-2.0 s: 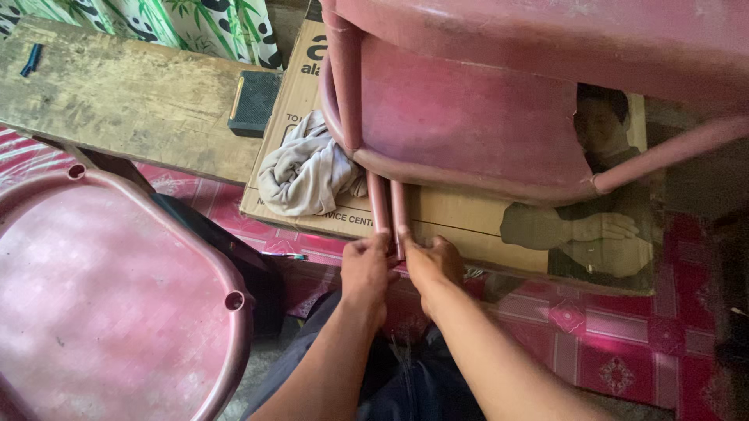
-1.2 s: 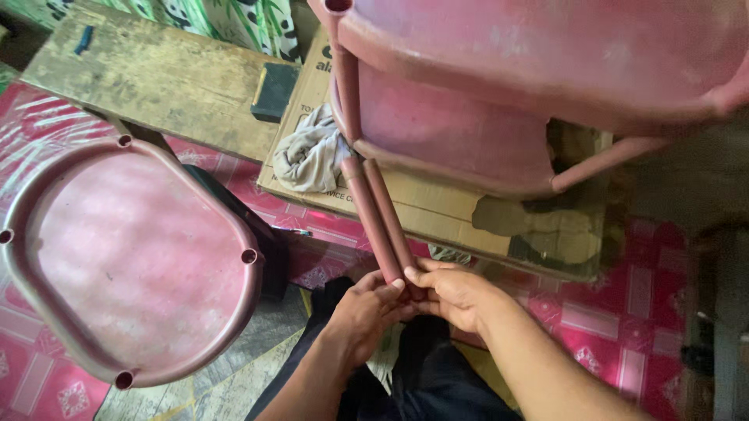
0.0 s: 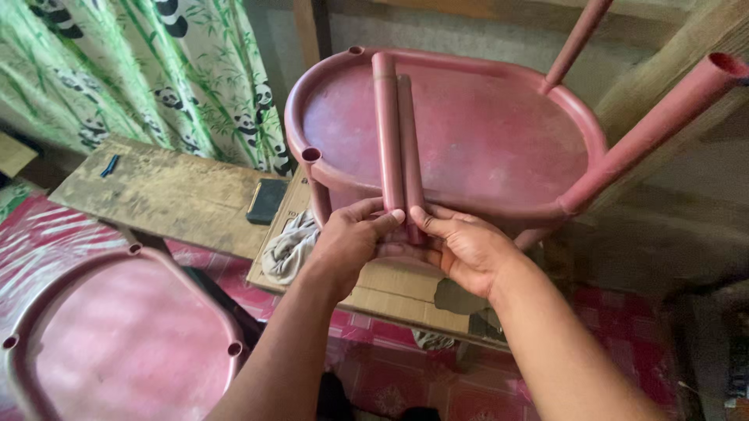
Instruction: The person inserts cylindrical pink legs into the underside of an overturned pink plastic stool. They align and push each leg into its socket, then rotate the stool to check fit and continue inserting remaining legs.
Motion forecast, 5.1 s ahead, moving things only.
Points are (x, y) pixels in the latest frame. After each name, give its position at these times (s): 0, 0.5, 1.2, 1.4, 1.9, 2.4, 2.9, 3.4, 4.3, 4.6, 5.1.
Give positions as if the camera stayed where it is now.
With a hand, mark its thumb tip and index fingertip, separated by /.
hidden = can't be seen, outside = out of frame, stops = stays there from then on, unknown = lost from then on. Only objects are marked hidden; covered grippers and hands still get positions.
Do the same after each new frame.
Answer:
pink plastic tube leg: (390, 143) (390, 95) (409, 125) stops
pink plastic tube leg: (411, 157) (410, 105) (428, 126) (428, 126) (428, 126) (425, 126) (430, 128) (424, 105) (331, 62) (329, 60) (307, 56)
left hand: (396, 213)/(402, 207) (397, 151)/(404, 158) (391, 151)/(398, 156) (388, 146)/(394, 154) (360, 94)/(365, 94) (302, 132)/(260, 106) (302, 146)/(287, 131) (296, 124)/(288, 123) (337, 77)/(339, 73) (335, 76)/(334, 66) (314, 71)/(319, 66)
right hand: (418, 208)/(401, 209) (413, 151)/(403, 158) (440, 146)/(462, 153) (434, 135)/(469, 140) (422, 129)/(459, 121) (420, 132)/(432, 145) (425, 126)/(439, 131) (427, 107)/(434, 109) (335, 100)/(331, 86) (333, 97)/(330, 85) (318, 99)/(314, 83)

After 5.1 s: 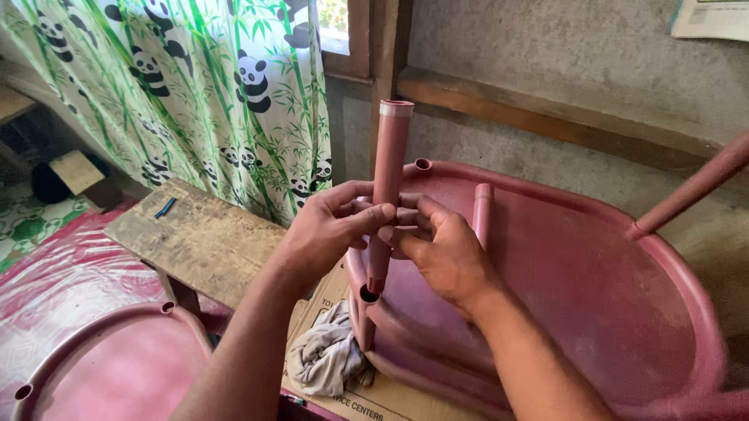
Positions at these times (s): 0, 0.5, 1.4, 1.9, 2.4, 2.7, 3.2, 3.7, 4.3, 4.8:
pink plastic tube leg: (386, 198) (360, 217) (370, 230) (361, 236) (362, 227) (358, 231) (366, 230) (359, 227) stops
left hand: (388, 207)/(392, 193) (383, 234)/(355, 228) (377, 248)/(354, 246) (383, 250)/(372, 194) (376, 244)/(349, 223) (382, 257)/(350, 235) (381, 256)/(358, 198) (381, 250)/(353, 233) (375, 253)/(359, 194) (380, 262)/(347, 210)
right hand: (386, 232)/(383, 207) (363, 276)/(369, 246) (344, 289)/(360, 280) (356, 295)/(360, 289) (343, 292)/(355, 285) (350, 290)/(364, 276) (345, 294)/(360, 278) (344, 294)/(354, 278) (344, 298)/(357, 279) (342, 300)/(356, 270)

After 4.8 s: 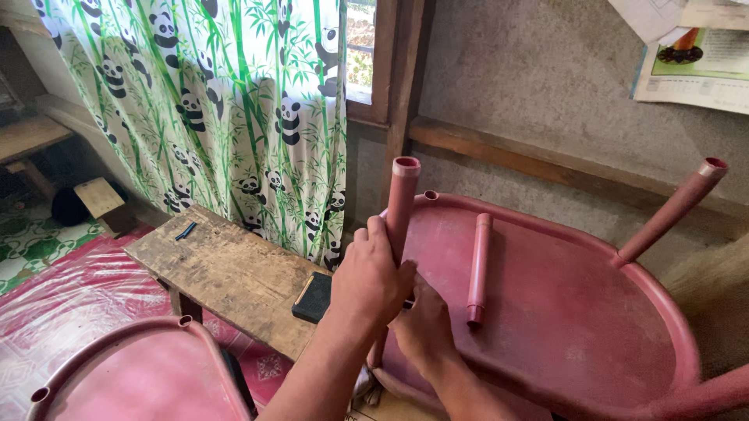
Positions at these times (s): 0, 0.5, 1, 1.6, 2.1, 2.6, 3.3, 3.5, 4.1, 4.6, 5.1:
pink plastic tube leg: (396, 235) (396, 237) (392, 236) (396, 231) (392, 236) (388, 235) (383, 241) (387, 240) (384, 232) (381, 231) (389, 236)
left hand: (409, 266)/(381, 222) (413, 258)/(384, 231) (413, 252)/(389, 237) (409, 254)/(387, 241) (414, 254)/(390, 233) (407, 249)/(380, 232) (403, 250)/(375, 228) (407, 250)/(374, 210) (403, 233)/(379, 223) (397, 234)/(379, 223) (407, 241)/(389, 230)
right hand: (376, 299)/(385, 275) (380, 304)/(380, 283) (376, 295)/(387, 293) (380, 298)/(384, 293) (378, 300)/(385, 286) (382, 299)/(390, 287) (378, 293)/(381, 288) (382, 296)/(386, 293) (383, 285)/(376, 280) (379, 301)/(381, 284) (383, 305)/(384, 291)

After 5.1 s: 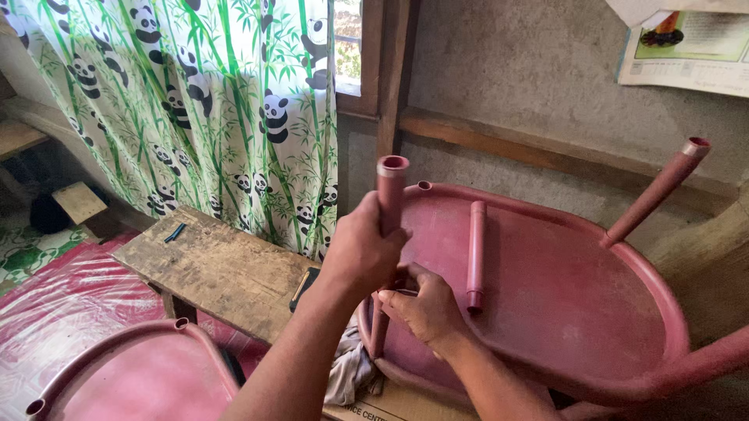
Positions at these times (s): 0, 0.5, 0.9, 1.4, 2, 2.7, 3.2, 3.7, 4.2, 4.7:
left hand: (406, 232)/(388, 221) (406, 225)/(385, 221) (417, 235)/(390, 224) (414, 236)/(382, 212) (406, 245)/(387, 223) (410, 236)/(377, 221) (411, 233)/(381, 218) (402, 238)/(376, 218) (405, 231)/(386, 219) (422, 246)/(388, 222)

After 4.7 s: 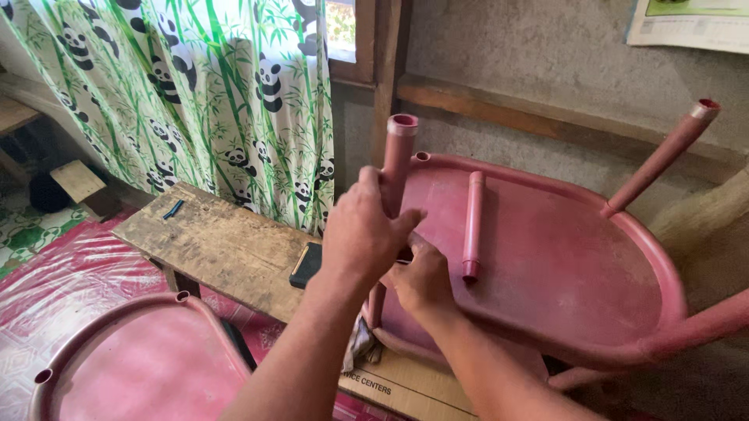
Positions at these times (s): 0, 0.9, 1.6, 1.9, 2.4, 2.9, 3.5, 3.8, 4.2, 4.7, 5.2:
pink plastic tube leg: (391, 192) (378, 195) (379, 194) (384, 190) (381, 197) (373, 187) (383, 191) (377, 192) (381, 193) (382, 200) (375, 195)
left hand: (416, 215)/(381, 191) (404, 200)/(364, 182) (391, 205)/(370, 183) (393, 201)/(376, 181) (398, 211)/(370, 182) (392, 197)/(357, 159) (407, 213)/(377, 191) (394, 199)/(370, 180) (401, 199)/(376, 190) (402, 209)/(376, 193) (398, 202)/(367, 189)
right hand: (375, 258)/(386, 242) (371, 260)/(381, 250) (373, 263)/(372, 251) (375, 260)/(371, 244) (371, 264)/(367, 255) stops

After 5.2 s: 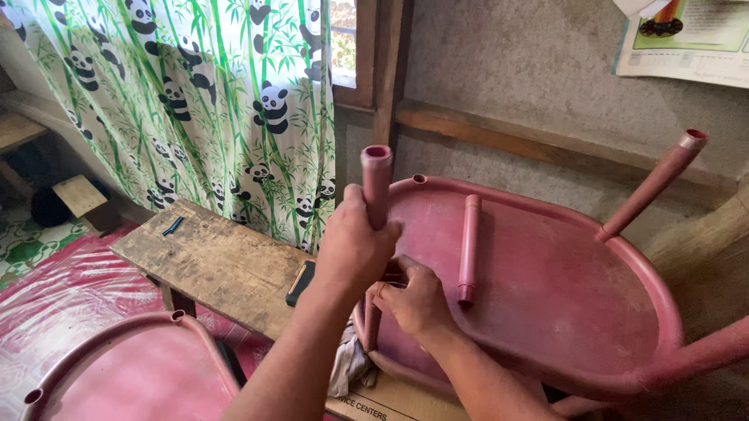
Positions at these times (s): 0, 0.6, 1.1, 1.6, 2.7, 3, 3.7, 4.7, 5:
left hand: (397, 224)/(367, 211) (401, 226)/(371, 212) (394, 220)/(371, 202) (384, 215)/(364, 180) (394, 219)/(362, 203) (398, 215)/(366, 204) (391, 218)/(371, 208) (402, 222)/(365, 198) (400, 230)/(378, 204)

